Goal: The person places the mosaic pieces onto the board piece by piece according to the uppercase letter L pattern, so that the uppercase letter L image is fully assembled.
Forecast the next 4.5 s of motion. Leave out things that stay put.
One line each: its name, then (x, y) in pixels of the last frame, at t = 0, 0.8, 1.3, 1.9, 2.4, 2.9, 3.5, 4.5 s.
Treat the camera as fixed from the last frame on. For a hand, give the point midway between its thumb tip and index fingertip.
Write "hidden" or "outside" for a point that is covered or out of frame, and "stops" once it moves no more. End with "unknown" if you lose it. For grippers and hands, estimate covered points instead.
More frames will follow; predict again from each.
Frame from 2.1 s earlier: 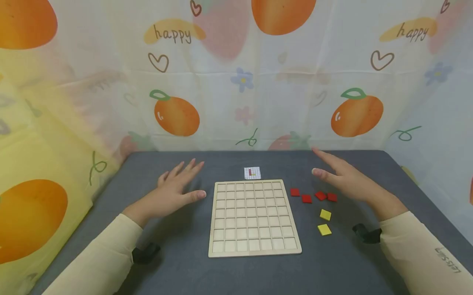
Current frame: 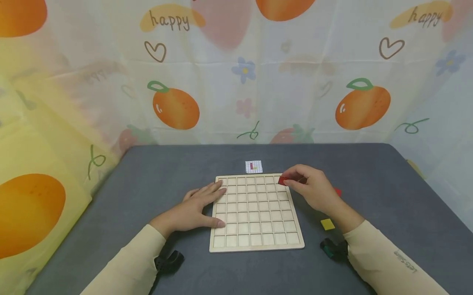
red square mosaic tile: (282, 180) (249, 175) (242, 184) (241, 188) stops
right hand: (279, 181) (246, 173) (238, 181) (239, 187) (236, 184) (247, 163) (287, 157) (304, 182)

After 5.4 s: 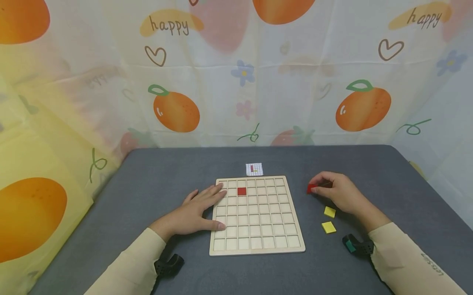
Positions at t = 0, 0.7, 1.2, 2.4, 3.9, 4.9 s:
red square mosaic tile: (311, 188) (291, 192) (268, 193) (243, 195) (241, 200) (241, 200)
right hand: (305, 188) (285, 192) (265, 192) (240, 193) (238, 182) (293, 162)

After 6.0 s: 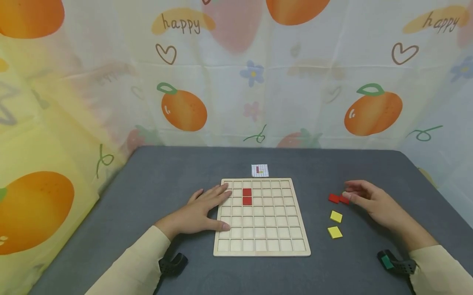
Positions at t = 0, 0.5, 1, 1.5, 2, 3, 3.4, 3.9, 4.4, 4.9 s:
red square mosaic tile: (344, 199) (347, 197) (347, 195) (335, 196) (313, 201) (256, 199) (248, 206) (248, 210) stops
right hand: (338, 189) (337, 198) (338, 194) (325, 197) (305, 201) (252, 198) (246, 204) (246, 208) (245, 210) (243, 204)

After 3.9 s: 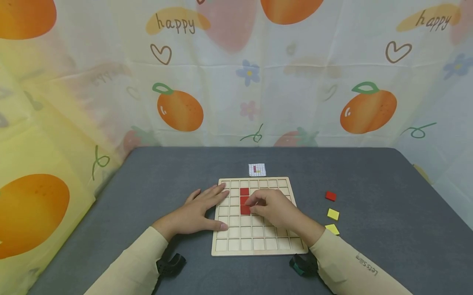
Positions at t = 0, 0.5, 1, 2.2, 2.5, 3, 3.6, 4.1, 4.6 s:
red square mosaic tile: (330, 196) (330, 196) (330, 196) (330, 196) (330, 196) (330, 196) (332, 194) (328, 191) (313, 194)
right hand: (244, 207) (242, 210) (241, 204) (301, 175) (321, 170) (325, 180) (322, 193) (319, 190) (305, 192)

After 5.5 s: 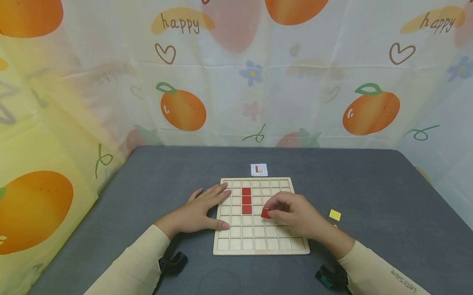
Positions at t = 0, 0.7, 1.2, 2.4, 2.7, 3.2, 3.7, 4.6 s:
red square mosaic tile: (266, 213) (247, 220) stops
right hand: (262, 211) (245, 216) (244, 220) (277, 195) (298, 189) (326, 184) (324, 201) (324, 206)

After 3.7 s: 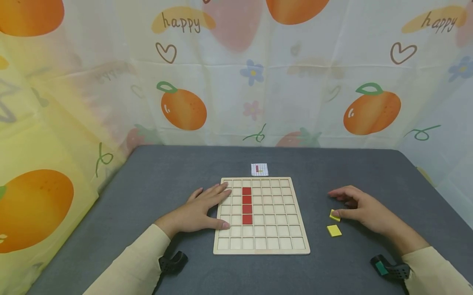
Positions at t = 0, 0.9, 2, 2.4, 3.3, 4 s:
yellow square mosaic tile: (335, 216) (335, 207) (303, 211) (292, 214) (259, 219) (259, 220)
right hand: (324, 201) (324, 206) (299, 208) (288, 211) (258, 216) (255, 220)

